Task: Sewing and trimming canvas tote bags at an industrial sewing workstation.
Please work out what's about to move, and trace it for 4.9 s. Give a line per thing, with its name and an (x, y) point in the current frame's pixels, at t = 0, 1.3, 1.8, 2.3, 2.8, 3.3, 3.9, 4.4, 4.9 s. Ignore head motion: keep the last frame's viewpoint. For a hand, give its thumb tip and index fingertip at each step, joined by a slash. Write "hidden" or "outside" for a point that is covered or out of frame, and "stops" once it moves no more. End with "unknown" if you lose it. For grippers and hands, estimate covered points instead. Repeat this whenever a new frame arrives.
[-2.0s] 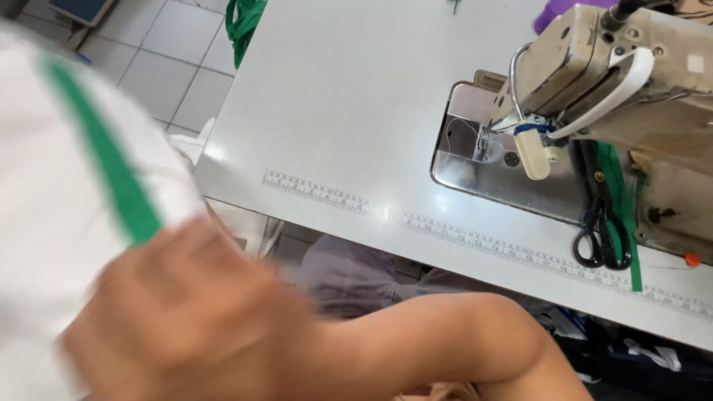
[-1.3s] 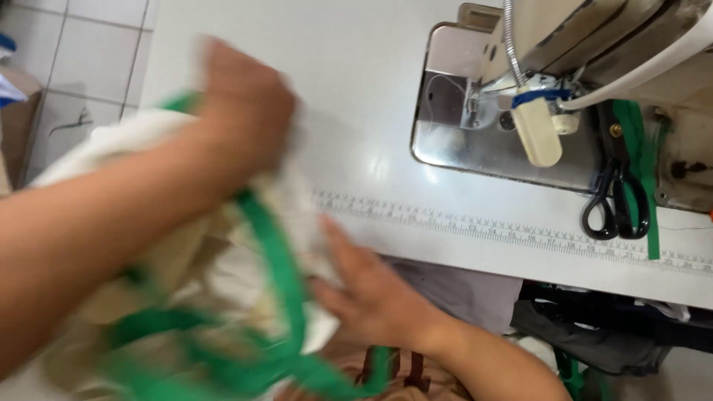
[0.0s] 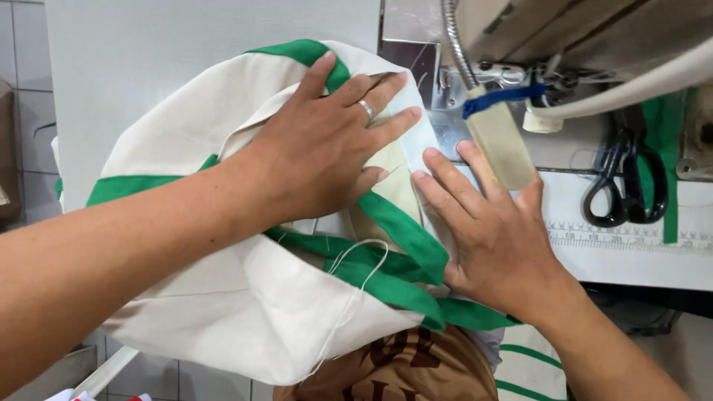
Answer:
white canvas tote bag with green handles: (267, 217) (305, 202) (277, 153) (271, 147) (263, 139) (262, 140) (264, 136) (265, 125) (272, 136)
left hand: (382, 176)/(414, 114) (385, 135)/(365, 123) (392, 154)/(423, 102) (395, 154)/(420, 109) (392, 153)/(426, 107) (395, 153)/(432, 101) (392, 143)/(411, 102) (395, 139)/(425, 94) (365, 170)/(347, 125)
right hand: (459, 257)/(419, 177) (430, 176)/(428, 125) unknown

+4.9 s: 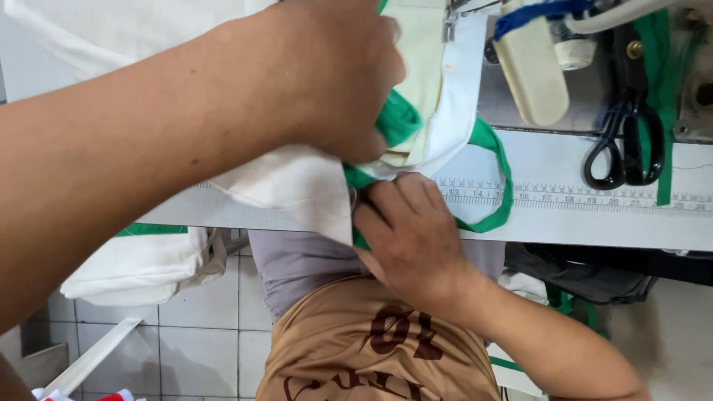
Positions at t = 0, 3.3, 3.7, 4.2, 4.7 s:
white canvas tote bag with green handles: (278, 100) (316, 118) (336, 125) stops
green fabric strip: (661, 95) hidden (594, 321) (550, 229) (568, 255)
left hand: (380, 138)/(359, 91) (513, 302)/(515, 263) (593, 329)/(609, 283) (561, 226)/(541, 230) (567, 244)/(534, 240)

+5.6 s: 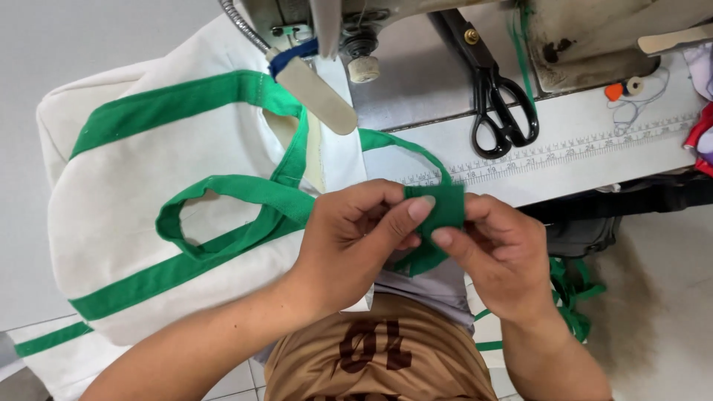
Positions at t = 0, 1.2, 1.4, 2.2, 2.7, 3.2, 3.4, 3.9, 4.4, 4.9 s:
white canvas tote bag with green handles: (206, 184) (206, 184) (206, 184) (206, 184) (199, 198) (187, 199) (177, 196) (178, 193) (171, 192) (166, 191)
green fabric strip: (432, 223) (421, 216) (415, 213) (404, 224) (373, 235) (340, 200) (342, 210) (346, 208) (342, 204) (337, 199)
left hand: (422, 204)/(406, 232) (408, 219)/(421, 194) (404, 212)/(417, 191) (393, 197)/(390, 202) (313, 127)/(329, 148) (294, 124)/(296, 121) (280, 120)/(298, 145) (278, 156)/(291, 144) (275, 156)/(287, 149) (269, 149)/(287, 161)
right hand: (438, 238)/(439, 216) (420, 219)/(452, 190) (412, 213)/(437, 186) (416, 206)/(424, 199) (353, 142)/(353, 139) (327, 151)/(328, 153) (343, 144)/(342, 146) (324, 154)/(345, 145) (331, 131)/(339, 111) (336, 140)/(341, 140)

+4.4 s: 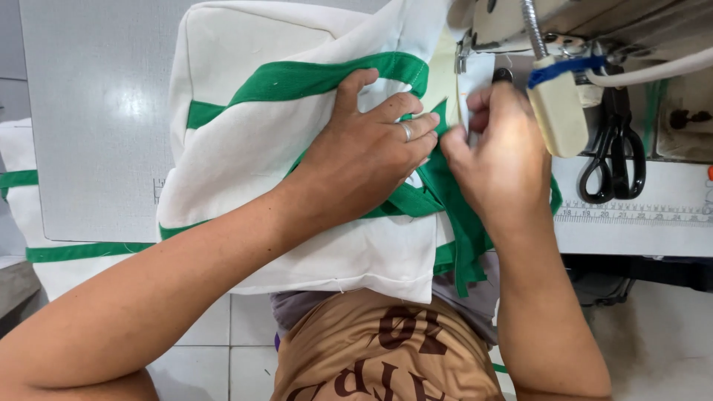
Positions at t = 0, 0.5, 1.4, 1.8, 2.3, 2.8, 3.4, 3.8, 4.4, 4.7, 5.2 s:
white canvas tote bag with green handles: (312, 150) (309, 148) (325, 139) (324, 141) (323, 140) (326, 140) stops
green fabric strip: (455, 206) (451, 200) (467, 193) (466, 195) (460, 195) (461, 197) (463, 196) (460, 195) (467, 198) stops
left hand: (409, 141)/(422, 137) (403, 132)/(414, 149) (435, 120)/(445, 123) (444, 137)/(445, 126) (434, 132)/(450, 119) (445, 157)/(447, 122) (451, 158)/(443, 127) (450, 157)/(448, 121) (441, 154)/(454, 127) (449, 142)/(453, 135) (444, 145)/(449, 126)
right hand: (460, 131)/(474, 113) (467, 141)/(472, 144) (481, 147)/(475, 127) (483, 151)/(475, 127) (479, 158)/(471, 131) (479, 163)/(466, 132) (474, 161)/(462, 135) (477, 159)/(464, 139) (475, 171)/(470, 145) (471, 133)/(468, 115) (471, 130)/(469, 114)

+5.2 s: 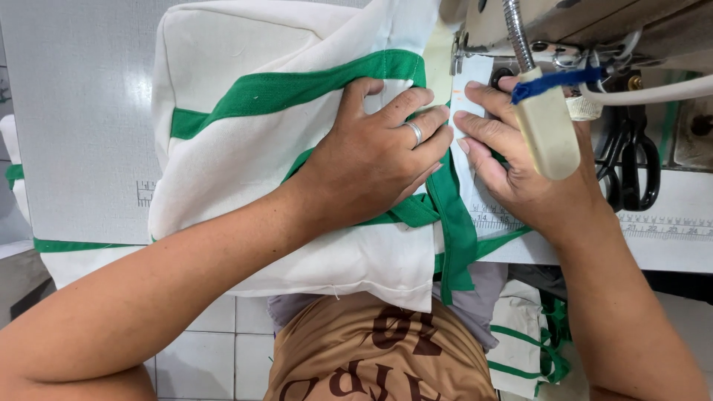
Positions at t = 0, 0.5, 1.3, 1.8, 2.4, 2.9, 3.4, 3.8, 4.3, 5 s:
white canvas tote bag with green handles: (309, 145) (310, 145) (309, 145) (308, 142) (304, 143) (303, 141) (302, 168) (300, 147) (308, 168) (328, 174)
green fabric strip: (452, 209) (454, 205) (451, 203) (446, 202) (450, 200) (449, 188) (459, 207) (459, 207) (459, 207) (477, 170)
left hand: (432, 152)/(436, 132) (442, 158)/(441, 123) (441, 160)/(443, 116) (433, 158)/(445, 122) (433, 139)/(445, 97) (434, 127)/(444, 86) (352, 271)/(328, 223) (444, 312)/(346, 294) (367, 257)/(380, 256) (459, 203)/(485, 204)
right hand: (463, 135)/(461, 118) (467, 143)/(464, 125) (464, 141)/(463, 131) (467, 138)/(459, 132) (466, 126)/(463, 103) (466, 115)/(462, 90) (432, 297)/(429, 227) (390, 338)/(393, 330) (424, 310)/(425, 303) (560, 296)/(567, 309)

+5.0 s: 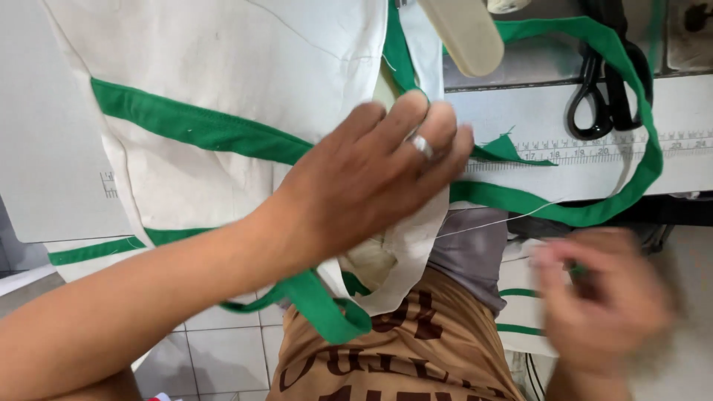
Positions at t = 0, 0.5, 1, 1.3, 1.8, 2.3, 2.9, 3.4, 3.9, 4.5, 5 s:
white canvas tote bag with green handles: (267, 128) (270, 128) (264, 129) (264, 129) (267, 127) (271, 128) (254, 122) (256, 124) (249, 113) stops
green fabric strip: (418, 95) (398, 122) (388, 137) (397, 138) (404, 146) (400, 146) (384, 142) (379, 146) (377, 131) (378, 115) (378, 109)
left hand: (414, 140)/(441, 136) (384, 152)/(380, 152) (377, 154)/(374, 162) (395, 168)/(386, 172) (396, 173)/(385, 185) (402, 203)/(382, 187) (392, 174)/(396, 111) (385, 173)/(386, 113) (390, 154)/(383, 72) (395, 144)/(392, 15) (393, 132)/(393, 7)
right hand: (555, 235)/(563, 247) (410, 190)/(441, 184) (430, 177)/(441, 171) (443, 181)/(454, 158) (450, 212)/(435, 166) (432, 222)/(414, 177) (413, 196)/(408, 167) (416, 105)/(409, 55) (416, 104)/(407, 24) (421, 96)/(410, 13) (420, 88)/(412, 3)

